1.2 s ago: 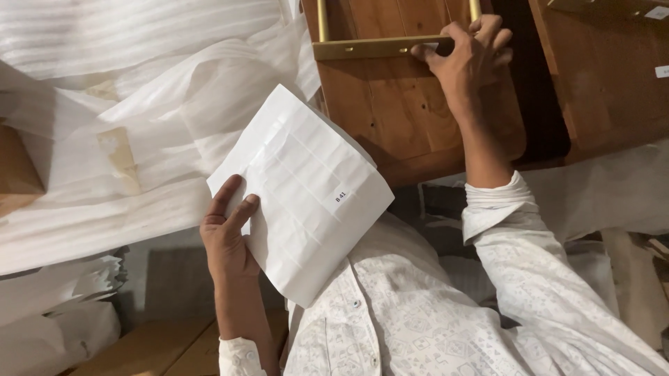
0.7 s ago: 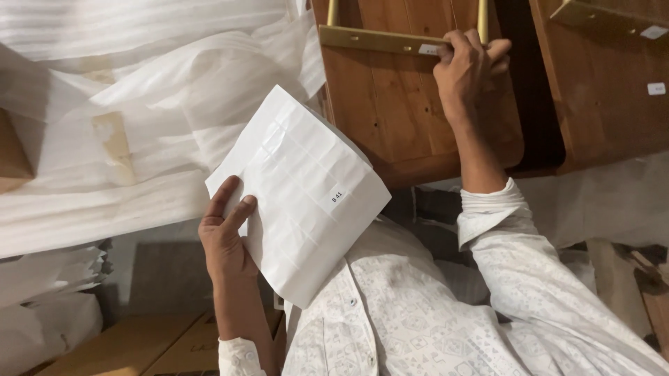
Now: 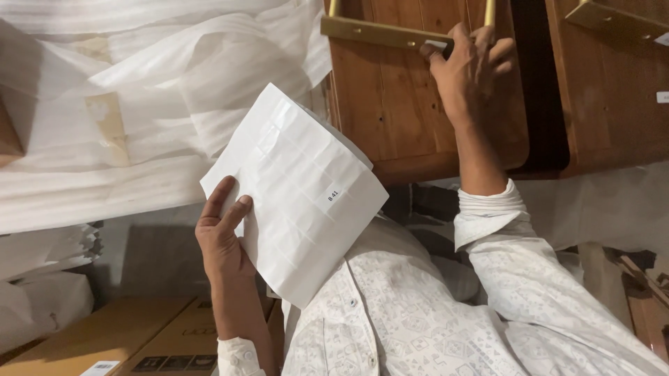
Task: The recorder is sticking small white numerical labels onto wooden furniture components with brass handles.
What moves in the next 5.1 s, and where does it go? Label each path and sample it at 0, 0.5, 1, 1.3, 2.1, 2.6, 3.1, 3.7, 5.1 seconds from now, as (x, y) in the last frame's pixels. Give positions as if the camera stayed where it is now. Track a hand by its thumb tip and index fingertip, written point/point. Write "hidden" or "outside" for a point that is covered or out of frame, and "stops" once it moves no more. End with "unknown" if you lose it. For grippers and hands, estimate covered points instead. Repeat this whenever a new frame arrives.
white label backing sheet: (295, 193) (292, 196) (295, 195) (296, 195) (301, 193) (301, 193) (304, 195) (304, 184) (269, 178)
small white number label: (332, 195) (329, 196) (331, 197) (331, 196) (334, 195) (333, 195) (337, 198) (343, 194) (460, 107)
left hand: (249, 199)/(232, 180) (245, 202)/(229, 183) (247, 200)/(232, 181) (248, 201)/(233, 182) (252, 198)/(238, 179) (250, 199)/(238, 179) (255, 199)/(243, 180) (255, 189)/(241, 167) (223, 190)/(207, 169)
right hand: (425, 51)/(451, 49) (430, 55)/(451, 56) (442, 53)/(448, 52) (435, 58)/(455, 52) (438, 48)/(455, 56) (457, 57)/(456, 56) (439, 54)/(466, 48) (440, 71)/(455, 45) (467, 109)/(472, 97)

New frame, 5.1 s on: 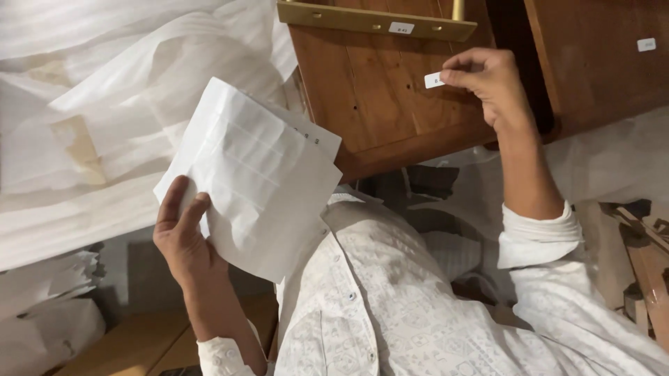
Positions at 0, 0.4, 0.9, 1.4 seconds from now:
white label backing sheet: (251, 178) (260, 177) (231, 170) (262, 179)
small white number label: (435, 79) (444, 79) (454, 87) (463, 89)
left hand: (205, 196)/(187, 177) (211, 196)/(196, 180) (212, 193)/(197, 175) (218, 193)/(203, 175)
right hand: (443, 80)/(446, 67) (448, 75)/(467, 69) (464, 83)/(465, 95) (474, 84)/(466, 97)

